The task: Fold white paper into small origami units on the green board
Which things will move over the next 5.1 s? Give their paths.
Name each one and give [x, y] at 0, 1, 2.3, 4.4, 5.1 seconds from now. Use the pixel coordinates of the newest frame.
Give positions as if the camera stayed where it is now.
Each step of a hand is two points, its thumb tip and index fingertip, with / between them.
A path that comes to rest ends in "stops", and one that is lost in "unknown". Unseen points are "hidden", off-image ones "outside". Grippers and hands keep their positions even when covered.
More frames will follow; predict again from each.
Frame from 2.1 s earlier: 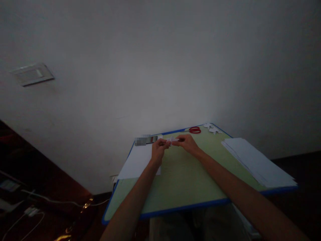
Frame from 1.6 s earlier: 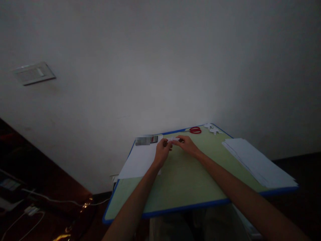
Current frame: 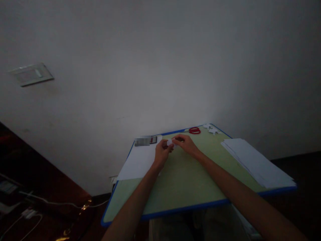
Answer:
small folded white origami paper: [171, 143] [173, 150] [173, 152] [175, 152] [175, 148]
left hand: [176, 144]/[170, 143] [165, 149]/[169, 145] [168, 152]/[172, 151] [171, 150]/[169, 147] [176, 146]/[173, 147]
right hand: [173, 140]/[172, 141] [177, 152]/[169, 145] [178, 150]/[174, 150] [177, 149]/[177, 146] [177, 146]/[174, 144]

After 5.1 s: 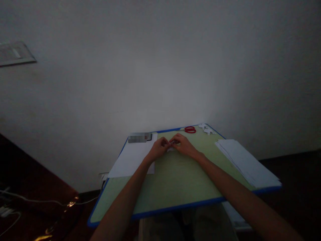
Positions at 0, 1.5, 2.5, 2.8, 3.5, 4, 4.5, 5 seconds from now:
small folded white origami paper: [171, 147] [171, 141] [170, 140] [169, 140] [171, 140] [170, 139] stops
left hand: [171, 144]/[168, 145] [172, 142]/[173, 138] [168, 140]/[169, 138] [168, 140]/[169, 138] [170, 140]/[172, 139] [169, 139]/[171, 138] stops
right hand: [172, 144]/[170, 142] [175, 139]/[175, 141] [172, 142]/[170, 139] [172, 141]/[171, 140] [174, 139]/[173, 141] [175, 139]/[172, 138] [171, 139]/[171, 138] [171, 137]/[171, 138]

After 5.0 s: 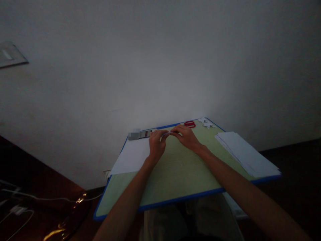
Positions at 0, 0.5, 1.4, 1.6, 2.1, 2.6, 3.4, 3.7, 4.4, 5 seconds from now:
left hand: [168, 133]/[168, 133] [168, 133]/[169, 132] [169, 133]/[166, 128] [169, 133]/[167, 131] [170, 132]/[168, 133] [171, 134]/[166, 132] [165, 132]/[165, 130] [168, 133]/[168, 133] [167, 136]/[165, 136] [167, 140]/[165, 137]

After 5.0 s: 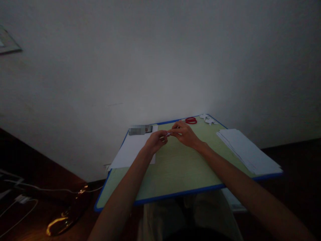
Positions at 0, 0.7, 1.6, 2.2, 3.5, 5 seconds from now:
small folded white origami paper: [169, 134] [172, 128] [173, 128] [172, 128] [170, 129] [167, 130]
left hand: [166, 135]/[165, 133] [171, 130]/[169, 129] [171, 129]/[170, 130] [171, 130]/[169, 127] [170, 129]/[169, 128] [170, 129]/[167, 125]
right hand: [170, 133]/[166, 134] [173, 127]/[171, 126] [172, 128]/[170, 126] [171, 129]/[171, 124] [171, 129]/[172, 130] [171, 129]/[172, 130]

